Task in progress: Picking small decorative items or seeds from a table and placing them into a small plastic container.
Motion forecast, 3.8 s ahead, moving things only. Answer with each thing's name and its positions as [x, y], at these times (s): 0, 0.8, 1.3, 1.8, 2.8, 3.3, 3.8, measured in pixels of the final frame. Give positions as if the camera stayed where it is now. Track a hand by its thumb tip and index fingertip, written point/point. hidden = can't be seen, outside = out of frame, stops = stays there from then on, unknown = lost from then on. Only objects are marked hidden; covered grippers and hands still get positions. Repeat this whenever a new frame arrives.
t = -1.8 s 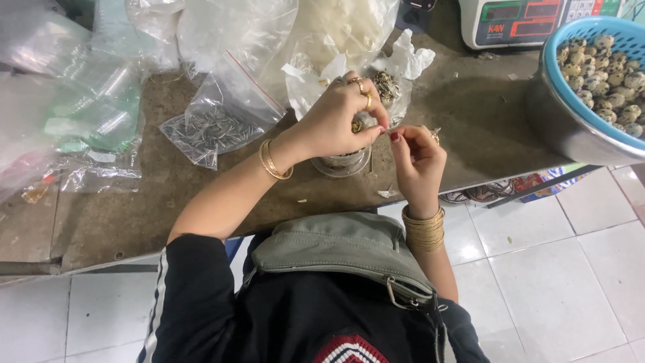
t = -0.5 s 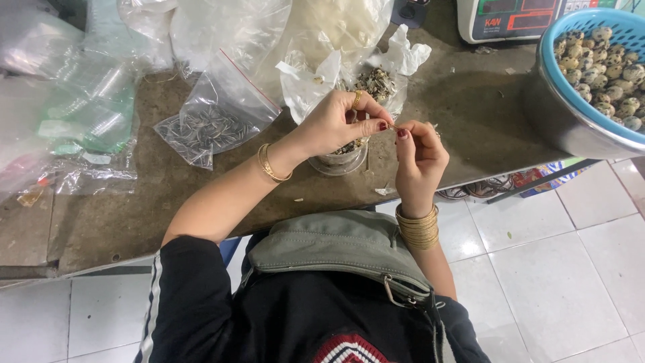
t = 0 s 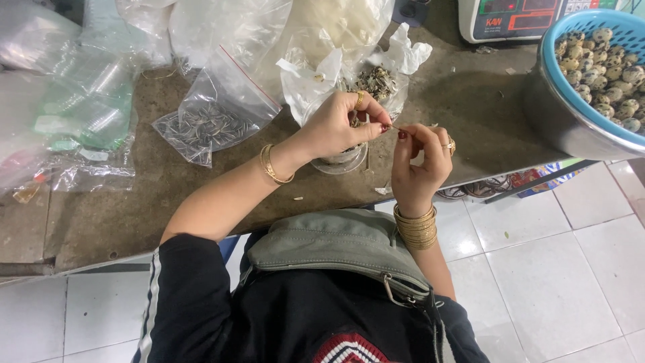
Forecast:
thin wooden pick: [395, 128] [395, 130] [396, 129] [398, 128] [402, 127] [412, 125] [366, 144]
left hand: [384, 131]/[388, 127] [383, 131]/[388, 126] [382, 134]/[387, 131] [382, 133]/[387, 131] [380, 133]/[387, 131] [365, 348]/[384, 356] [319, 111]/[321, 119]
right hand: [408, 131]/[404, 129] [406, 132]/[403, 130] [407, 131]/[405, 129] [410, 131]/[407, 129] [417, 132]/[413, 128] [425, 134]/[418, 133] [378, 145]/[374, 145]

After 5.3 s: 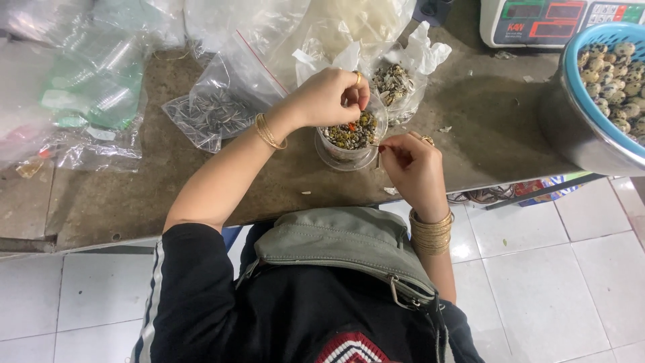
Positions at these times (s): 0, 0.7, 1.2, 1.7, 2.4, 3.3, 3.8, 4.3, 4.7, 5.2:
thin wooden pick: [375, 145] [396, 127] [395, 126] [394, 126] [395, 125] [392, 126] [404, 122] stops
tiny speckled shell: [361, 110] [380, 114] [384, 120] [386, 121] [383, 114] [394, 118] [400, 121] stops
left hand: [355, 110]/[359, 113] [375, 115]/[381, 115] [380, 124]/[387, 119] [381, 124]/[388, 120] [379, 118]/[386, 118] [380, 126]/[381, 126] [394, 121]/[403, 121] [400, 123]/[405, 120] [396, 116]/[405, 118] [394, 118]/[400, 120]
right hand: [386, 151]/[380, 148] [407, 133]/[404, 129] [407, 131]/[405, 129] [405, 131]/[402, 130] [408, 130]/[405, 128] [403, 134]/[401, 132] [416, 126]/[413, 123] [416, 127]/[414, 124] stops

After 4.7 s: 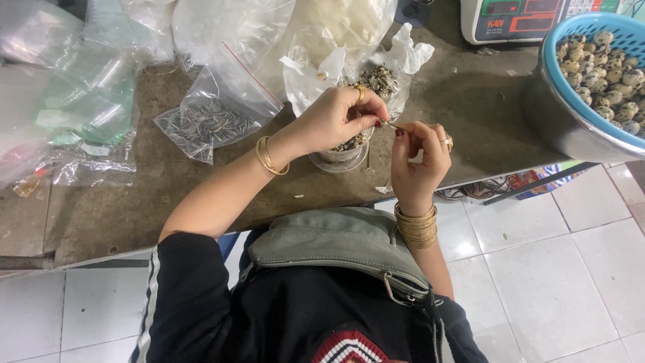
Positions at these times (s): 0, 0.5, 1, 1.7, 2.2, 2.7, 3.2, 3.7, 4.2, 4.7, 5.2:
thin wooden pick: [392, 126] [390, 127] [394, 124] [405, 119] [389, 127] [387, 127] [388, 127] stops
tiny brown morsel: hidden hidden hidden [402, 117] [384, 127] [377, 125] [381, 124] [383, 124] stops
left hand: [379, 119]/[387, 121] [378, 121]/[384, 122] [387, 121]/[392, 118] [380, 70]/[377, 78] [374, 125]/[377, 124] [370, 123]/[373, 124] [374, 122]/[381, 123] [376, 125]/[383, 123] [378, 124]/[382, 124] [378, 128]/[384, 127] [381, 130]/[385, 128]

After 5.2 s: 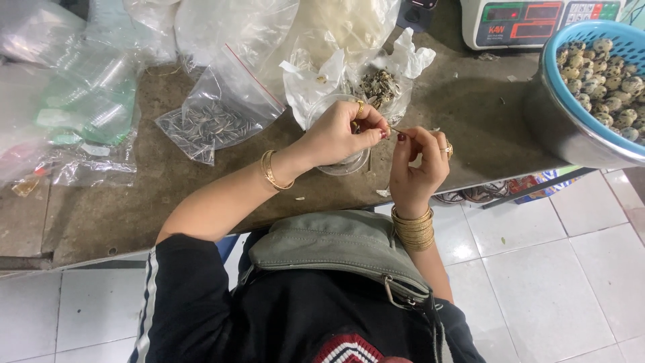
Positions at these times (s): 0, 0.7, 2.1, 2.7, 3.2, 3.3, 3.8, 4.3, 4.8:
thin wooden pick: [395, 131] [389, 136] [368, 150] [371, 152] [370, 151] [370, 150] [368, 150] [367, 149] [368, 143]
left hand: [383, 134]/[388, 132] [365, 342]/[387, 344] [329, 121]/[330, 126] [320, 123]/[322, 131] [322, 122]/[323, 134] [321, 124]/[323, 135] [326, 125]/[325, 133] [327, 131]/[326, 136] [351, 133]/[348, 136]
right hand: [408, 133]/[405, 133] [401, 139]/[394, 142] [382, 152]/[377, 153] [387, 154]/[382, 158] [385, 154]/[381, 156] [385, 154]/[381, 156] [382, 154]/[378, 153] [380, 154]/[375, 152] [381, 147]/[377, 145]

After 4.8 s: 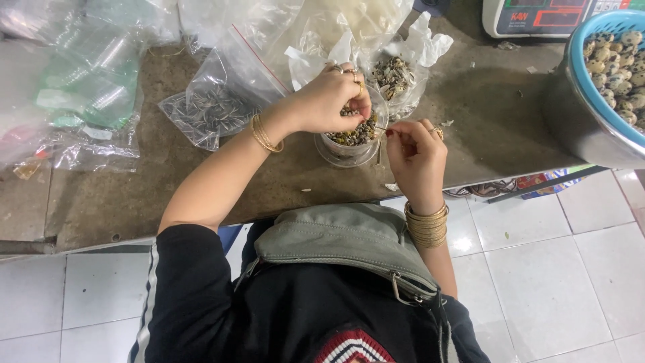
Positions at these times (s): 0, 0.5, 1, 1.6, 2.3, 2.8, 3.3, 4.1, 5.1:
thin wooden pick: [381, 129] [380, 127] [393, 119] [397, 118] [397, 122] [403, 119] [409, 120] [402, 125] [406, 142]
tiny speckled shell: [366, 118] [373, 124] [388, 118] [392, 117] [390, 119] [399, 118] [399, 118] [396, 124] [393, 132]
left hand: [363, 118]/[360, 121] [369, 122]/[369, 124] [385, 117]/[386, 115] [385, 117]/[386, 116] [389, 117]/[389, 113] [396, 117]/[401, 114] [395, 116]/[398, 114] [392, 121]/[394, 121] [391, 130]/[391, 133]
right hand: [395, 134]/[391, 132] [394, 132]/[391, 131] [402, 124]/[397, 124] [405, 123]/[401, 122] [413, 129]/[406, 122] [410, 125]/[405, 121] [421, 123]/[416, 124] [411, 127]/[406, 127] [411, 142]/[407, 141]

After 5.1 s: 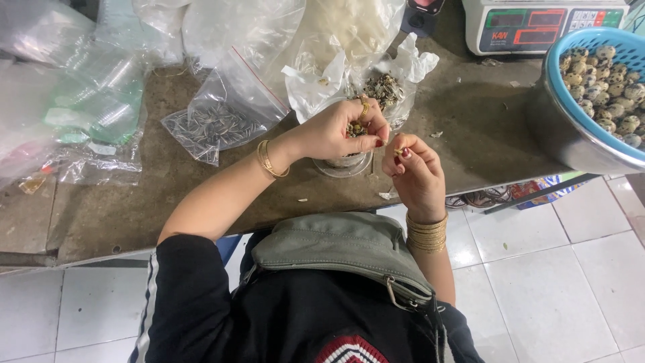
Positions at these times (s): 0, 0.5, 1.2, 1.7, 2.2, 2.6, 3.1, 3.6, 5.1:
thin wooden pick: [398, 152] [412, 135] [391, 137] [390, 140] [393, 140] [399, 138] stops
tiny brown morsel: [396, 151] [408, 133] [386, 136] [383, 137] [386, 139] [387, 136] [389, 139] [387, 139] hidden
left hand: [383, 141]/[383, 144] [374, 76]/[379, 85] [379, 133]/[378, 131] [375, 134]/[376, 136] [380, 140]/[382, 140] [381, 138]/[384, 138] [383, 140]/[385, 139] [380, 141]/[384, 139] [367, 306]/[387, 306]
right hand: [402, 152]/[399, 151] [420, 136]/[414, 139] [399, 138]/[398, 143] [402, 138]/[399, 142] [402, 138]/[400, 141] [409, 138]/[406, 140] [403, 138]/[402, 139] [403, 138]/[402, 140] [410, 137]/[405, 142]

